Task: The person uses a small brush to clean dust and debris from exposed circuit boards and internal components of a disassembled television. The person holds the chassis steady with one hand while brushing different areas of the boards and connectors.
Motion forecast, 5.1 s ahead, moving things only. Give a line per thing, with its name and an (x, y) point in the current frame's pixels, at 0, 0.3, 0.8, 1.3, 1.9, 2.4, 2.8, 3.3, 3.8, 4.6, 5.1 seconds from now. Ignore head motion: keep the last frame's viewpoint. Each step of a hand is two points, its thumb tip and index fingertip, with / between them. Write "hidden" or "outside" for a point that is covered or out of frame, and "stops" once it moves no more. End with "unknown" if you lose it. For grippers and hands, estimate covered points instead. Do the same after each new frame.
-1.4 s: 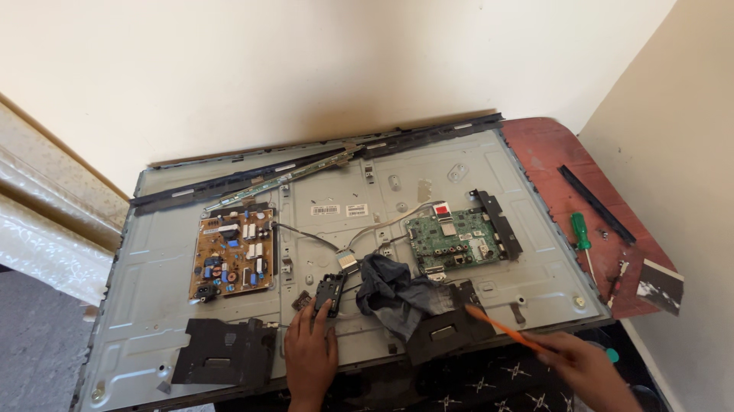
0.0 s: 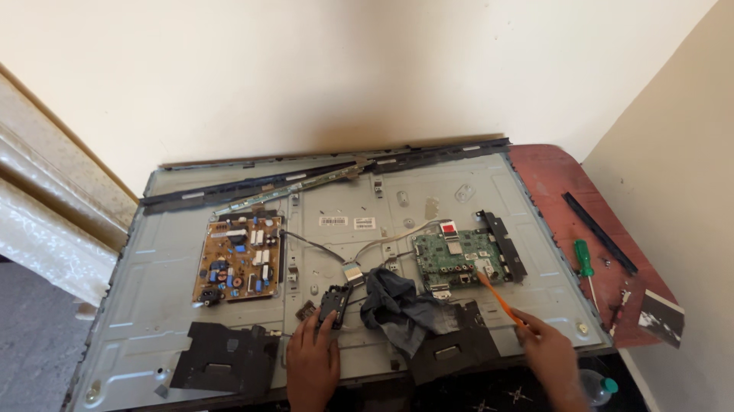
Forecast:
orange toothbrush: (506, 307) (489, 298) (483, 297) (447, 272) (468, 260) (466, 253) (466, 245) (471, 244) (480, 250) (504, 266) (496, 262)
right hand: (519, 327)/(516, 309) (511, 314)/(500, 300) (506, 312)/(495, 297) (463, 287)/(455, 274) (485, 277)/(475, 261) (483, 268)/(474, 254) (479, 258)/(470, 244) (483, 261)/(476, 245) (492, 267)/(484, 253) (516, 281)/(510, 266) (508, 280)/(501, 263)

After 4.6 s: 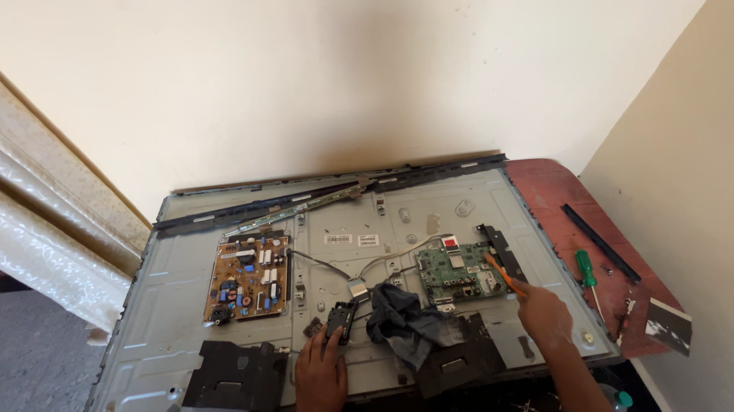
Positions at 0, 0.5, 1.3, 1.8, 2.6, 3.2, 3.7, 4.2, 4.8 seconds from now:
orange toothbrush: (509, 280) (501, 277) (503, 279) (472, 283) (474, 278) (473, 280) (452, 287) (473, 293) (482, 290)
right hand: (521, 295)/(515, 280) (513, 294)/(505, 277) (517, 300)/(512, 282) (487, 299)/(476, 284) (490, 296)/(483, 277) (486, 300)/(479, 282) (469, 304)/(461, 290) (491, 312)/(480, 298) (490, 312)/(483, 300)

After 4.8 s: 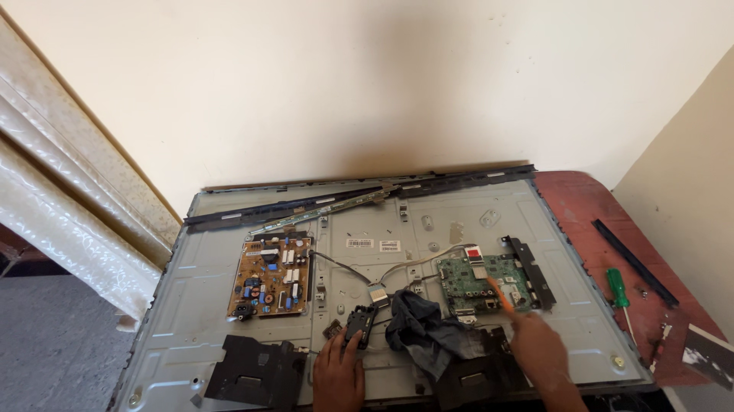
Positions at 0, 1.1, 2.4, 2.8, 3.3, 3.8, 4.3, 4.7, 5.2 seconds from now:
orange toothbrush: (506, 304) (469, 300) (495, 289) (509, 298) (511, 300) (515, 298) (521, 295) (531, 314) (538, 302)
right hand: (513, 328)/(506, 314) (486, 319)/(476, 304) (516, 307)/(499, 291) (528, 314)/(517, 299) (525, 318)/(517, 303) (528, 314)/(521, 300) (539, 311)/(530, 297) (546, 338)/(539, 318) (545, 325)/(538, 306)

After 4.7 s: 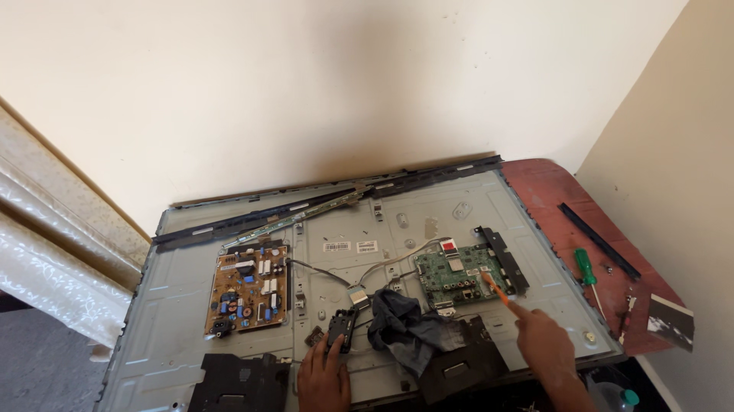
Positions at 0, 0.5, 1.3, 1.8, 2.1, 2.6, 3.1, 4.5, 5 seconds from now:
orange toothbrush: (506, 300) (511, 288) (482, 278) (493, 270) (487, 276) (521, 280) (525, 283) (569, 277) (548, 274)
right hand: (521, 322)/(513, 303) (519, 309)/(512, 292) (500, 292)/(489, 279) (504, 286)/(496, 272) (501, 293)/(488, 282) (536, 302)/(529, 285) (540, 305)/(532, 287) (567, 289)/(562, 270) (562, 297)/(553, 277)

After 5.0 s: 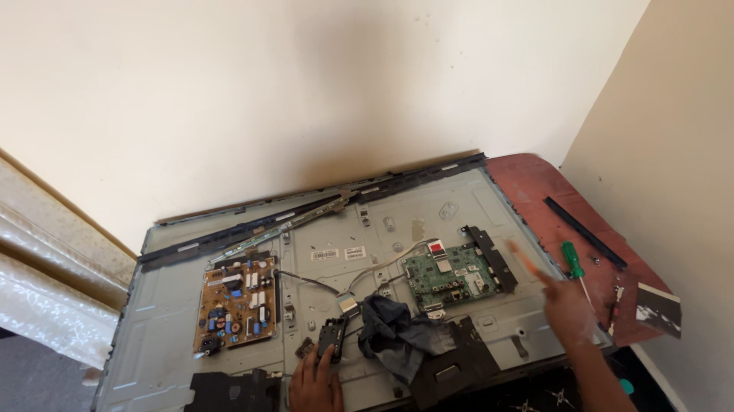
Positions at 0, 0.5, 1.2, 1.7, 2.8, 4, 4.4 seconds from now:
orange toothbrush: (533, 269) (520, 271) (526, 291) (566, 306) (519, 348) (590, 328) (592, 346)
right hand: (548, 291)/(539, 272) (538, 292)/(528, 274) (553, 311)/(542, 292) (581, 334)/(573, 314) (538, 372)/(531, 348) (601, 356)/(602, 345) (615, 377)/(610, 359)

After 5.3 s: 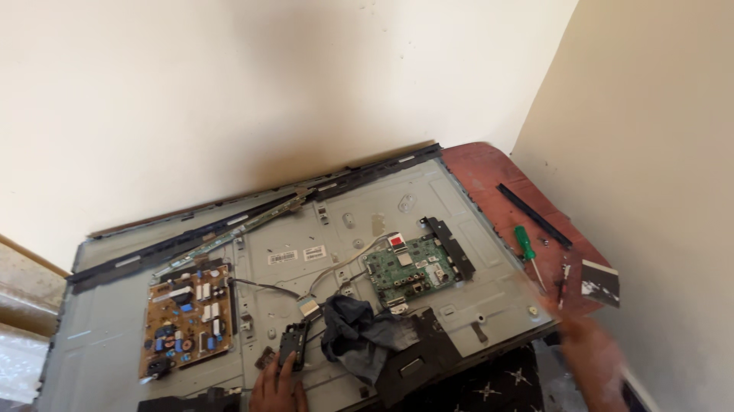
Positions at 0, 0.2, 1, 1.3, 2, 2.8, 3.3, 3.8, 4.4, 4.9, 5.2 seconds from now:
orange toothbrush: (549, 306) (497, 313) (529, 320) (529, 325) (544, 335) (515, 323) (582, 312) (567, 302) (513, 278) (510, 266) (509, 264)
right hand: (557, 328)/(552, 311) (520, 331)/(520, 322) (545, 337)/(540, 325) (556, 343)/(550, 330) (572, 356)/(562, 342) (544, 335)/(541, 322) (589, 335)/(591, 316) (574, 321)/(574, 303) (537, 295)/(530, 279) (518, 287)/(512, 266) (518, 289)/(513, 267)

